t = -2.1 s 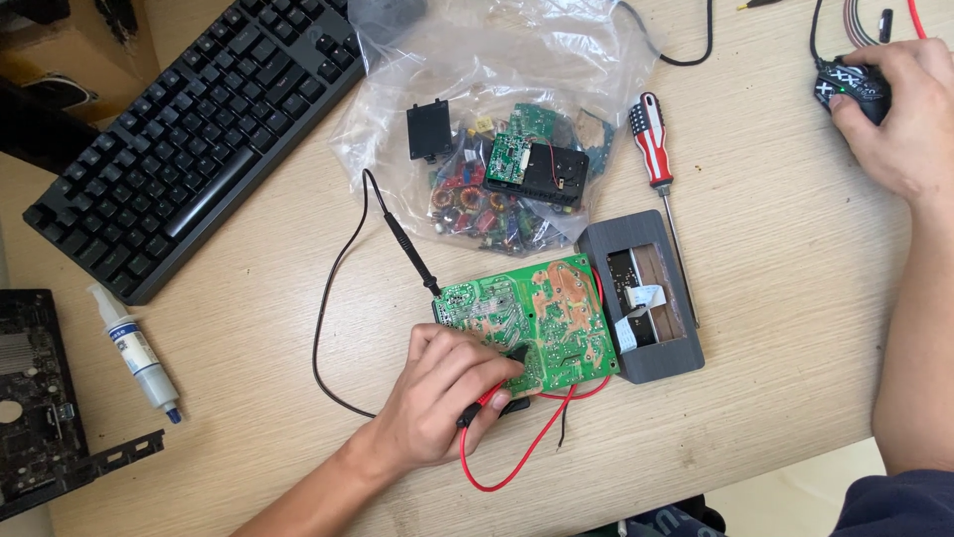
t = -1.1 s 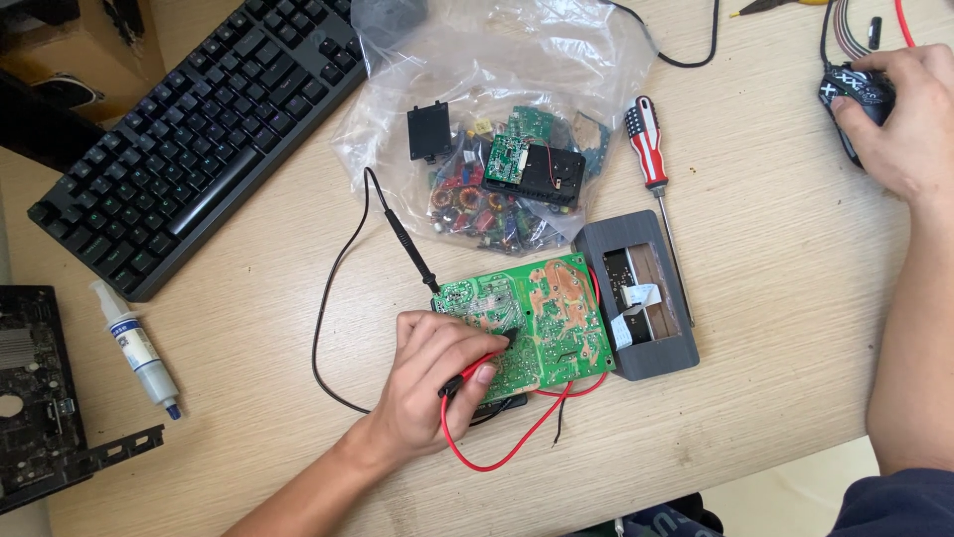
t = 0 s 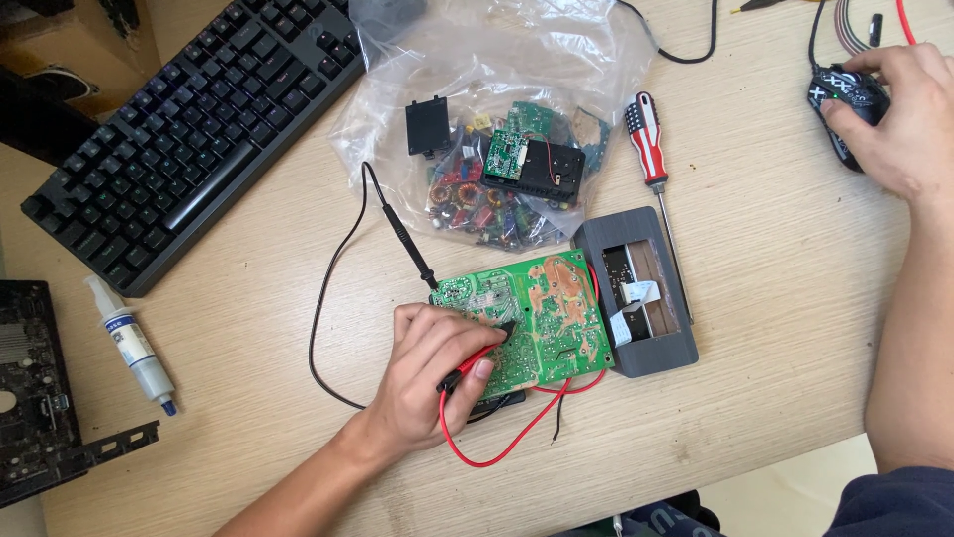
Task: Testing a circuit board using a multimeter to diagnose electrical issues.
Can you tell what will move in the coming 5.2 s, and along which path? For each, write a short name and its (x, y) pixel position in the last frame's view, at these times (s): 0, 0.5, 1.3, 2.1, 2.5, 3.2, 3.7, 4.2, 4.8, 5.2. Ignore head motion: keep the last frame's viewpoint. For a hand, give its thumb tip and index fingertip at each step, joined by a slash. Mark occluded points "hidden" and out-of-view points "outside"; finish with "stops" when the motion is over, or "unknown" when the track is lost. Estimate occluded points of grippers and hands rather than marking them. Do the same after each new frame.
black patterned computer mouse: (851, 109) (848, 109) (852, 129) (865, 112) (853, 107) (856, 95) (862, 97) stops
right hand: (829, 104)/(849, 66) (823, 101)/(834, 66) (827, 127)/(834, 86) (842, 99)/(867, 65) (829, 95)/(841, 62) (834, 88)/(857, 52) (840, 87)/(870, 57) (844, 88)/(873, 58) (842, 87)/(871, 58) (838, 81)/(867, 42)

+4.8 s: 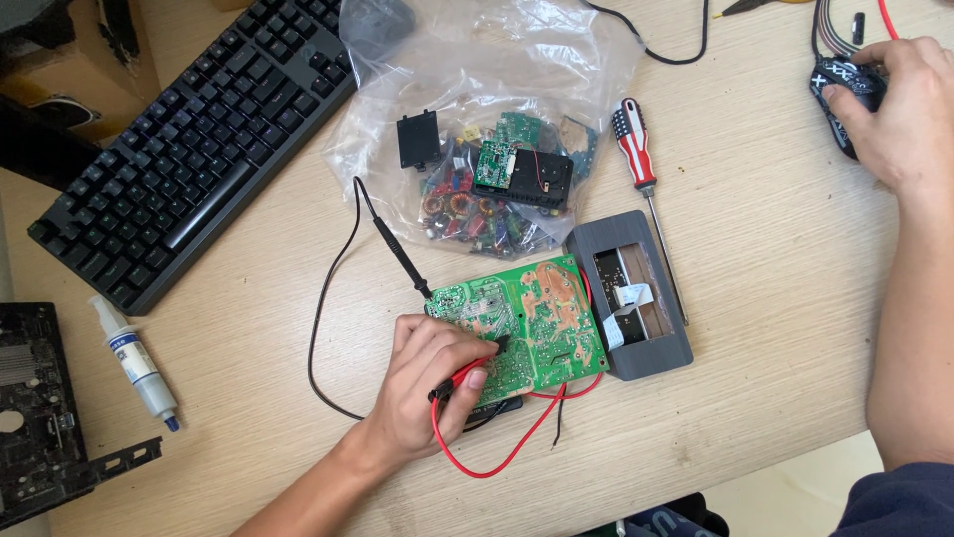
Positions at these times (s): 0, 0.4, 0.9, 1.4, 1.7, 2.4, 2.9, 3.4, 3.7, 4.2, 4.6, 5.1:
large green circuit board: (517, 327) (517, 327) (517, 327) (508, 334) (504, 331) (504, 349) stops
red multimeter probe: (464, 373) (466, 377) (569, 354) (573, 333) (544, 365) (574, 355) (568, 344) (565, 344) (565, 345) (565, 351) (565, 349) (582, 361)
black multimeter probe: (400, 255) (400, 255) (400, 255) (394, 255) (417, 241) (395, 265) (365, 286) (376, 279) (383, 265) (373, 271) stops
black patterned computer mouse: (851, 98) (849, 98) (837, 124) stops
left hand: (479, 371)/(490, 353) (490, 372)/(495, 358) (557, 351)/(532, 339) (415, 279)/(403, 315) (434, 269)/(417, 314) (428, 287)/(431, 283) (414, 296)/(419, 316) (426, 290)/(391, 326) (430, 283)/(405, 363) stops
right hand: (829, 87)/(856, 58) (822, 83)/(849, 44) (560, 369)/(553, 342) (585, 341)/(568, 331) (537, 378)/(526, 375) (554, 369)/(540, 365) (549, 361)/(529, 342) (552, 362)/(527, 341) (551, 364)/(526, 339) (551, 369)/(527, 349) (557, 366)/(529, 345) (565, 377)/(553, 365)

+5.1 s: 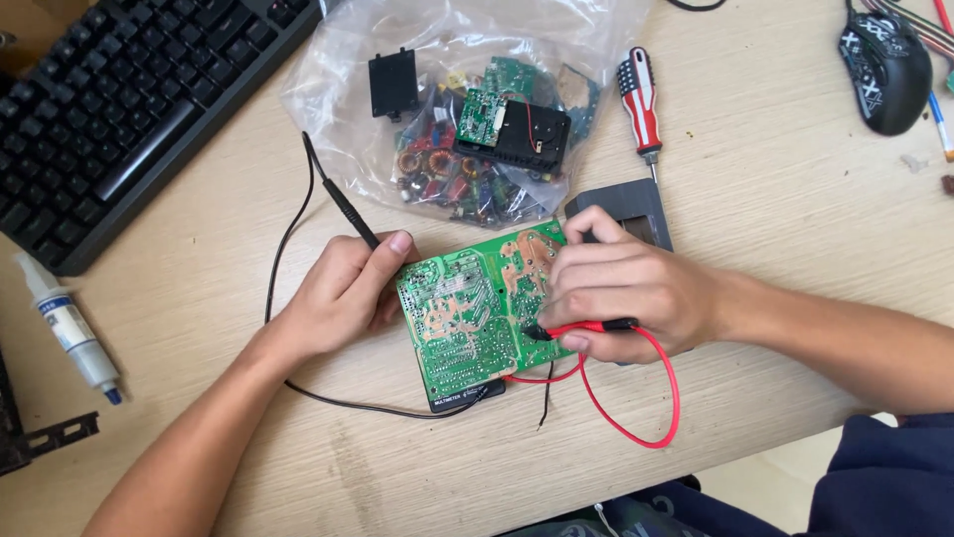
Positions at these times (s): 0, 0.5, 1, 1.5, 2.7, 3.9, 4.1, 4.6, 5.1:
red multimeter probe: (581, 327) (590, 309) (586, 316) (593, 323) (586, 313) (589, 324) (589, 326) (588, 319) (597, 279)
black multimeter probe: (355, 219) (354, 218) (341, 225) (343, 221) (344, 217) (345, 235) (346, 236) (334, 229) (333, 223)
left hand: (406, 237)/(387, 318) (408, 241)/(388, 315) (402, 242)/(406, 296) (405, 233)/(380, 304) (405, 235)/(383, 291) (410, 251)/(384, 332) (412, 255)/(392, 323) (404, 238)/(403, 294) (406, 239)/(400, 288)
right hand: (561, 344)/(548, 329) (561, 321)/(553, 313) (557, 331)/(547, 319) (561, 335)/(555, 325) (554, 323)/(543, 313) (559, 334)/(546, 323) (560, 337)/(546, 327) (556, 328)/(546, 319) (567, 278)/(560, 283)

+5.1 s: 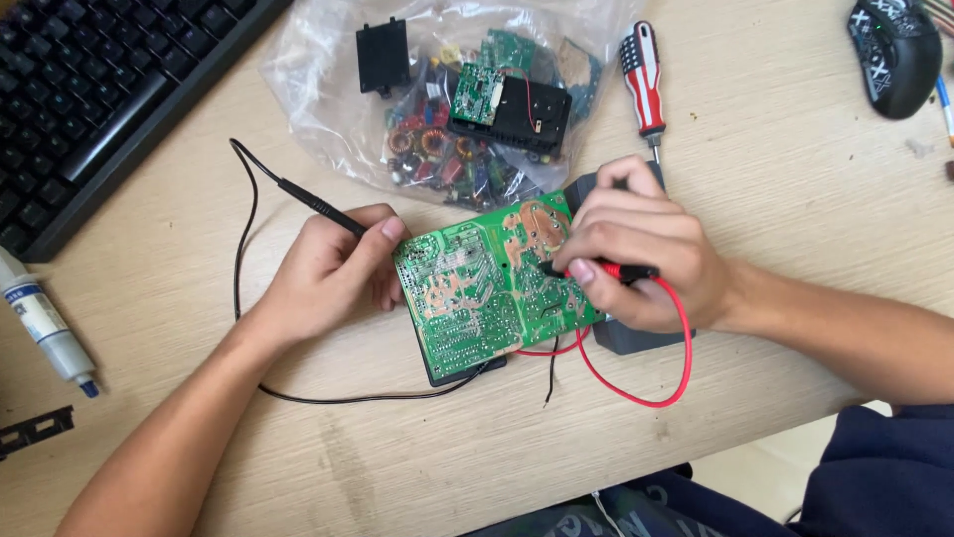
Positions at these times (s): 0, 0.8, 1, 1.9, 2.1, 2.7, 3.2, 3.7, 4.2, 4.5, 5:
red multimeter probe: (602, 270) (578, 238) (569, 241) (588, 245) (593, 249) (609, 257) (610, 272) (608, 277) (595, 253) (586, 256) (597, 249)
right hand: (571, 269)/(563, 274) (552, 238)/(542, 232) (543, 245)/(532, 233) (558, 242)/(548, 246) (560, 248)/(551, 251) (574, 255)/(569, 265) (573, 271)/(561, 290) (573, 277)/(559, 292) (565, 250)/(556, 267) (558, 249)/(548, 267) (561, 247)/(555, 251)

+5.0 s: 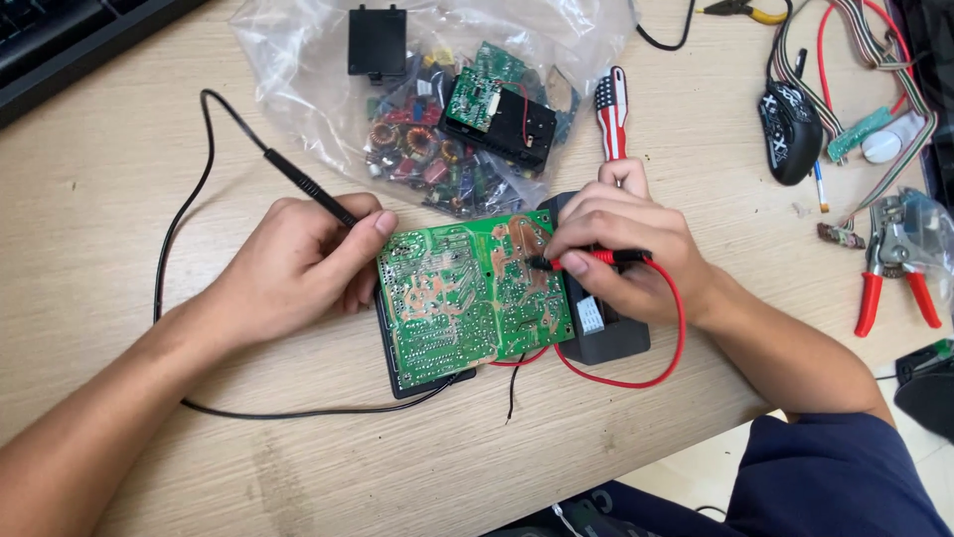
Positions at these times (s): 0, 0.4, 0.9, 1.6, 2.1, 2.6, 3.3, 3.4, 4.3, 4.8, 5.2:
black multimeter probe: (313, 189) (306, 198) (309, 197) (306, 181) (309, 192) (311, 187) (308, 194) (306, 205) (301, 224) (304, 206) (307, 196)
left hand: (386, 219)/(375, 280) (388, 223)/(363, 303) (391, 220)/(358, 308) (381, 204)/(370, 289) (387, 218)/(374, 289) (385, 214)/(375, 291) (386, 218)/(382, 298) (384, 221)/(385, 296) (368, 238)/(399, 252) (379, 222)/(404, 263) (380, 222)/(393, 286)
right hand: (562, 253)/(547, 258) (566, 241)/(551, 239) (568, 242)/(545, 236) (574, 231)/(548, 237) (574, 233)/(550, 238) (575, 233)/(549, 237) (573, 238)/(546, 242) (573, 240)/(545, 243) (578, 245)/(550, 244) (573, 244)/(546, 240) (569, 251)/(542, 246)

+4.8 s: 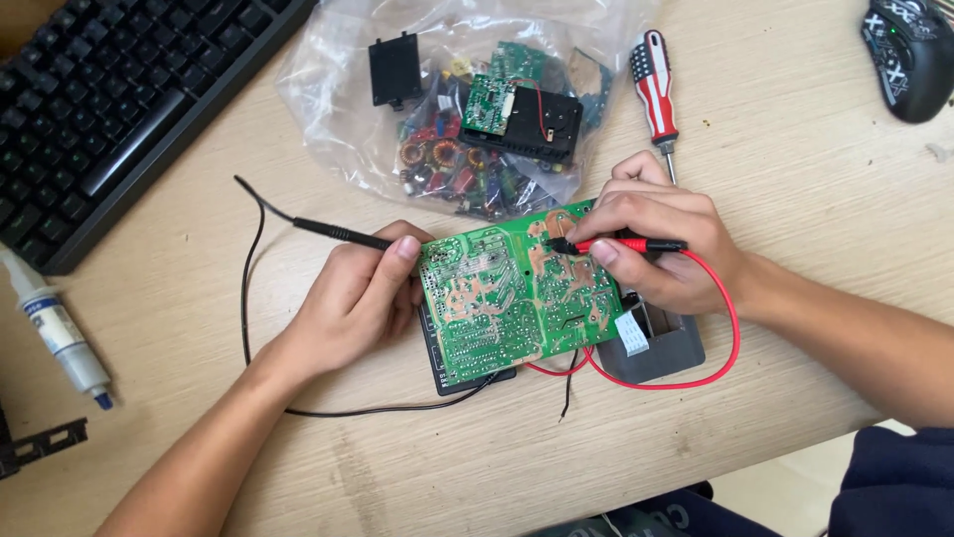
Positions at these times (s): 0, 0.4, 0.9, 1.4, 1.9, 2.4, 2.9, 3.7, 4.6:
red multimeter probe: (617, 245) (612, 252) (609, 256) (618, 256) (617, 292) (626, 290) stops
left hand: (410, 240)/(442, 274) (410, 240)/(432, 297) (406, 239)/(425, 287) stops
right hand: (592, 243)/(568, 241) (587, 251)/(562, 248) (586, 254)/(560, 251) (594, 254)/(574, 259) (587, 290)/(570, 292) (597, 285)/(579, 291) (592, 287)/(576, 291) (597, 286)/(581, 301) (598, 287)/(582, 300)

